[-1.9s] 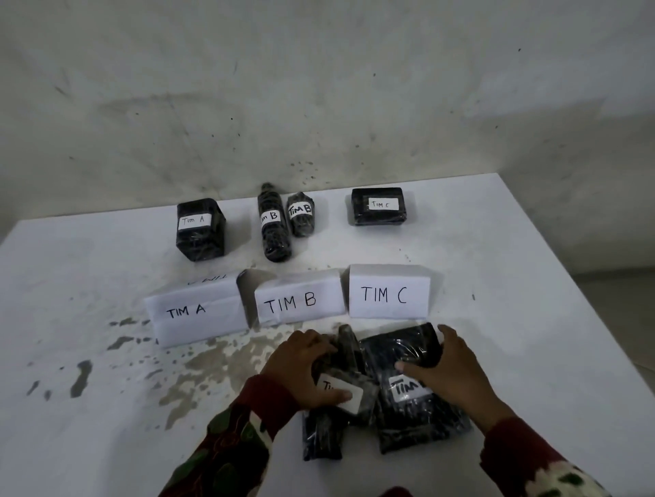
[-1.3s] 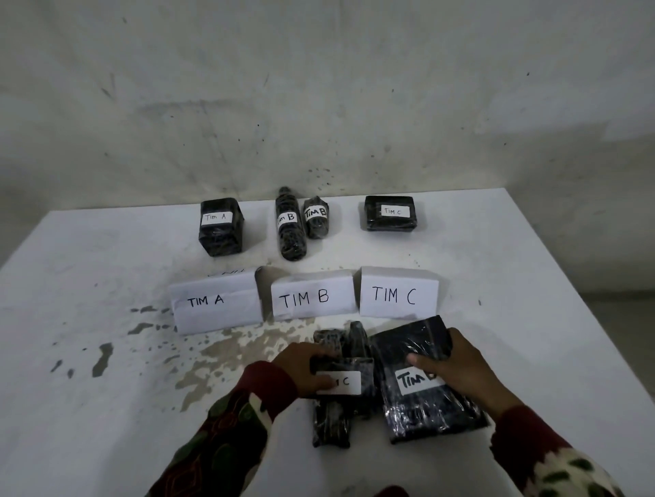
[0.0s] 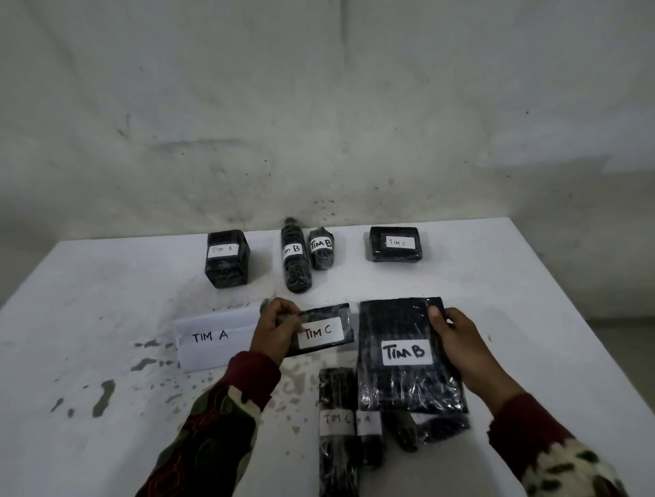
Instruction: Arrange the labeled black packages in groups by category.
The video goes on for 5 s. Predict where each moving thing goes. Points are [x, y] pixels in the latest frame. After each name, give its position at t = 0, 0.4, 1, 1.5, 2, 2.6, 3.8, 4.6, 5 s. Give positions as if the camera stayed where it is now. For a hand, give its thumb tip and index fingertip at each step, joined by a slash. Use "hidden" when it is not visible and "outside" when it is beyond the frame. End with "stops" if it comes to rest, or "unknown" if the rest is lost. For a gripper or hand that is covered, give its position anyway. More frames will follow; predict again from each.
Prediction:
small flat black TIM C package: [319, 330] [278, 292] [259, 249] [274, 253] [309, 251] [394, 246] [400, 243] stops
large flat black TIM B package: [407, 355] [379, 299] [319, 245] [306, 245] stops
long black TIM C package: [338, 425] [338, 425] hidden hidden hidden hidden [337, 427] [328, 393] [332, 331]
flat black TIM A package: [442, 425] [442, 425] hidden hidden hidden hidden [418, 406] [434, 368] [427, 335]
left hand: [294, 319]/[297, 316] [260, 285]/[255, 277] [243, 243]/[234, 238] [260, 247]/[254, 240] [292, 246]/[289, 238] [325, 258]/[329, 250] [340, 398]/[320, 379] [329, 366]/[325, 362] [332, 304]/[322, 297]
right hand: [428, 304]/[426, 321] [400, 270]/[399, 271] [335, 220]/[332, 226] [319, 234]/[330, 230] [328, 243]/[327, 242] [411, 238]/[416, 246] [408, 403]/[447, 381] [446, 340]/[449, 352] [469, 303]/[442, 314]

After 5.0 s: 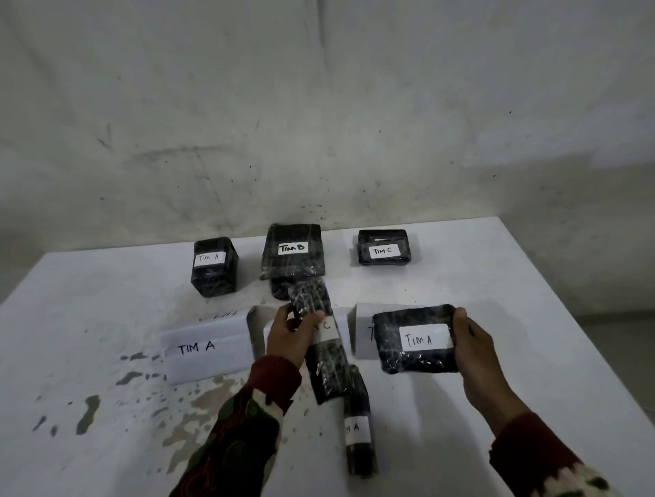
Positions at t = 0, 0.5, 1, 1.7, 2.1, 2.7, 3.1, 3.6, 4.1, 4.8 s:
long black TIM C package: [320, 338] [353, 268] [376, 238] stops
flat black TIM A package: [418, 339] [439, 281] [437, 272] [391, 260] [290, 259] [209, 246] stops
slim tapered black TIM A package: [357, 424] [357, 424] [357, 424] [357, 424] [357, 424] [357, 424] [357, 424] [357, 424] [363, 421] [372, 401]
left hand: [320, 310]/[310, 304] [345, 247]/[343, 249] [367, 222]/[358, 222] [350, 236]/[354, 242] [267, 248]/[266, 245] [191, 248]/[183, 240] [195, 252]/[192, 246] [287, 306]/[287, 302] [343, 379]/[341, 381] [357, 371]/[359, 371]
right hand: [457, 306]/[431, 318] [451, 272]/[448, 269] [449, 264]/[445, 264] [421, 241]/[397, 244] [296, 251]/[302, 245] [220, 248]/[231, 240] [240, 251]/[243, 245] [331, 308]/[328, 309] [345, 401]/[368, 395] [372, 379]/[372, 385]

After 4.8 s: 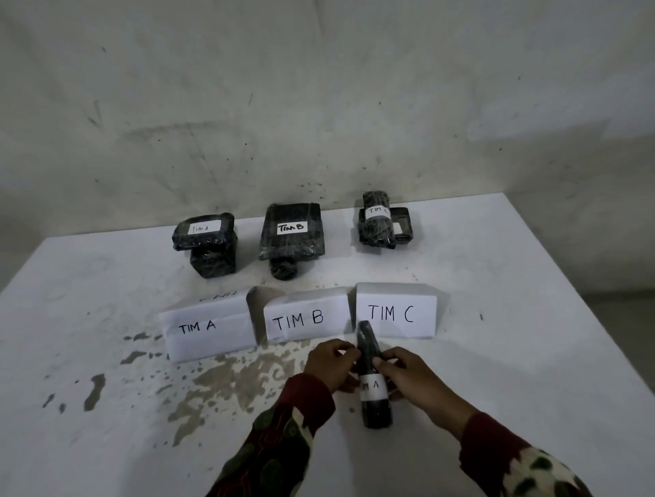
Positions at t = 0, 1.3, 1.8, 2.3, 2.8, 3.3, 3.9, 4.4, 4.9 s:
slim tapered black TIM A package: [372, 379] [279, 257] [219, 184] [219, 203] [220, 203] [217, 208] [228, 217] [232, 221] [236, 225]
left hand: [357, 349]/[359, 350] [251, 229]/[260, 237] [195, 194]/[196, 187] [204, 201]/[209, 190] [207, 204]/[208, 194] [197, 205]/[200, 199] [200, 209]/[202, 203] [197, 209]/[200, 202] [269, 250]/[269, 243]
right hand: [371, 357]/[372, 363] [258, 254]/[268, 239] [201, 189]/[212, 168] [207, 207]/[213, 196] [207, 205]/[219, 191] [207, 200]/[215, 202] [229, 205]/[242, 217] [228, 202]/[239, 206] [287, 236]/[292, 235]

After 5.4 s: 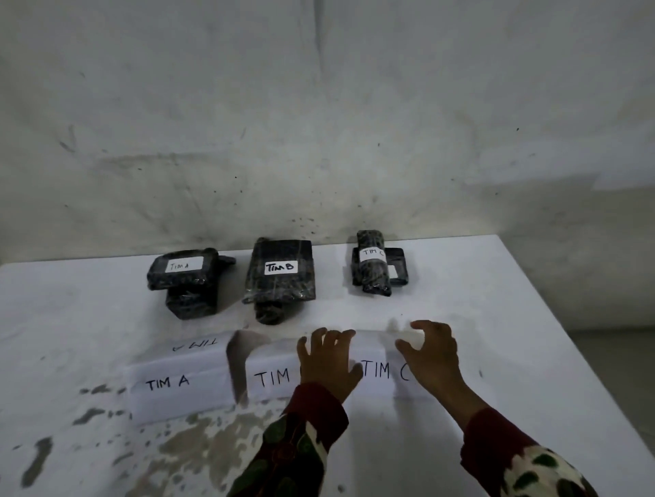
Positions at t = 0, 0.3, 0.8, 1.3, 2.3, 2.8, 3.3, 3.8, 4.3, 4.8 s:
long black TIM C package: [374, 261] [374, 261] [374, 261] [374, 261] [373, 264] [355, 261] [358, 261] [363, 264] [371, 268] [377, 265]
black TIM C box package: [394, 255] [394, 255] [394, 255] [394, 255] [394, 255] [384, 256] [386, 249] [387, 242] [393, 242] [393, 242]
folded paper TIM C sign: [389, 366] [401, 371] [428, 388] [424, 376] [423, 359] stops
left hand: [356, 357]/[350, 325] [373, 365]/[367, 343] [397, 375]/[389, 357] [389, 358]/[383, 348] [389, 256]/[356, 257] [368, 261]/[358, 261] [373, 263]/[363, 260] [376, 265]/[367, 259] [383, 263]/[377, 264] [380, 261]/[371, 254]
right hand: [398, 339]/[410, 324] [412, 353]/[423, 335] [437, 377]/[443, 359] [434, 367]/[434, 352] [401, 258]/[398, 257] [391, 279]/[391, 253] [399, 266]/[396, 252] [405, 257]/[403, 238] [417, 272]/[417, 275] [423, 275]/[421, 277]

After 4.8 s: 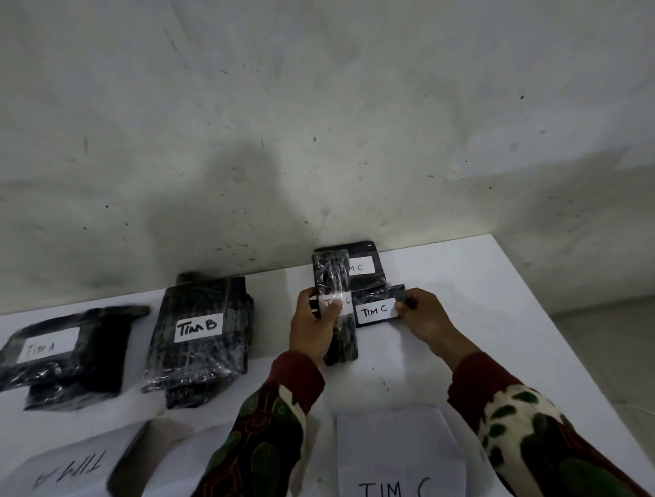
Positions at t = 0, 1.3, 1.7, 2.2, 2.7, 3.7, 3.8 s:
large flat black TIM B package: [199, 331] [199, 331] [199, 331] [199, 331] [196, 332] [274, 304] [274, 302]
tall black TIM B bottle package: [186, 396] [186, 396] [186, 396] [186, 396] [186, 396] [186, 338] [184, 336]
left hand: [338, 298]/[327, 288] [329, 306]/[303, 289] [258, 352]/[255, 341] [192, 399]/[187, 405] [154, 354]/[149, 338] [222, 345]/[200, 340] [218, 347]/[203, 338]
right hand: [399, 303]/[396, 305] [402, 305]/[409, 294] [350, 358]/[346, 348] [262, 389]/[268, 372] [225, 332]/[245, 329] [297, 316]/[300, 316] [298, 314]/[300, 315]

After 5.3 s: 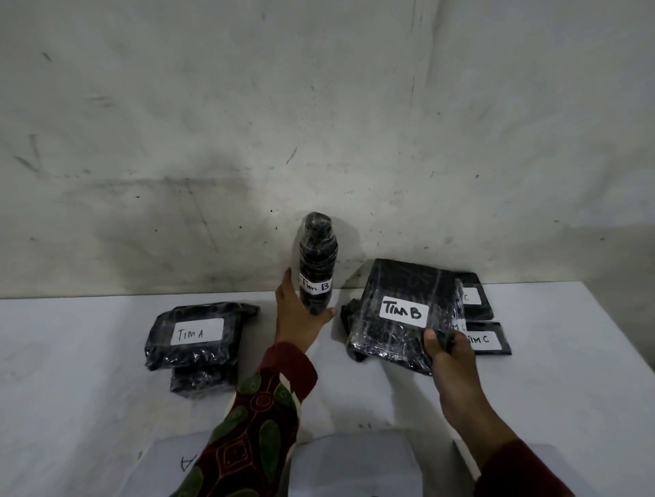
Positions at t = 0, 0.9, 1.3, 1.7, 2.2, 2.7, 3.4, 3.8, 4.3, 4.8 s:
large flat black TIM B package: [404, 315] [442, 319] [386, 341] [369, 334] stops
short black TIM B bottle package: [351, 323] [352, 327] [317, 341] [314, 334] [315, 334] [317, 326] [321, 319] [321, 325] stops
folded paper TIM B sign: [355, 469] [355, 469] [355, 469] [355, 469] [355, 469] [355, 469] [355, 469] [355, 469] outside outside
left hand: [333, 309]/[289, 267] [366, 340]/[345, 321] [332, 368]/[311, 339] [327, 360]/[309, 330] [326, 359]/[311, 328] [328, 350]/[311, 313] [328, 340]/[305, 306] [318, 359]/[290, 321] [319, 452]/[313, 408] [302, 477]/[305, 432]
right hand: [426, 329]/[423, 327] [465, 333]/[467, 327] [410, 343]/[411, 344] [393, 336]/[393, 341] [385, 343]/[400, 332] [376, 344]/[394, 329] [367, 342]/[388, 319] [372, 367]/[380, 349] outside/[354, 457] outside/[367, 470]

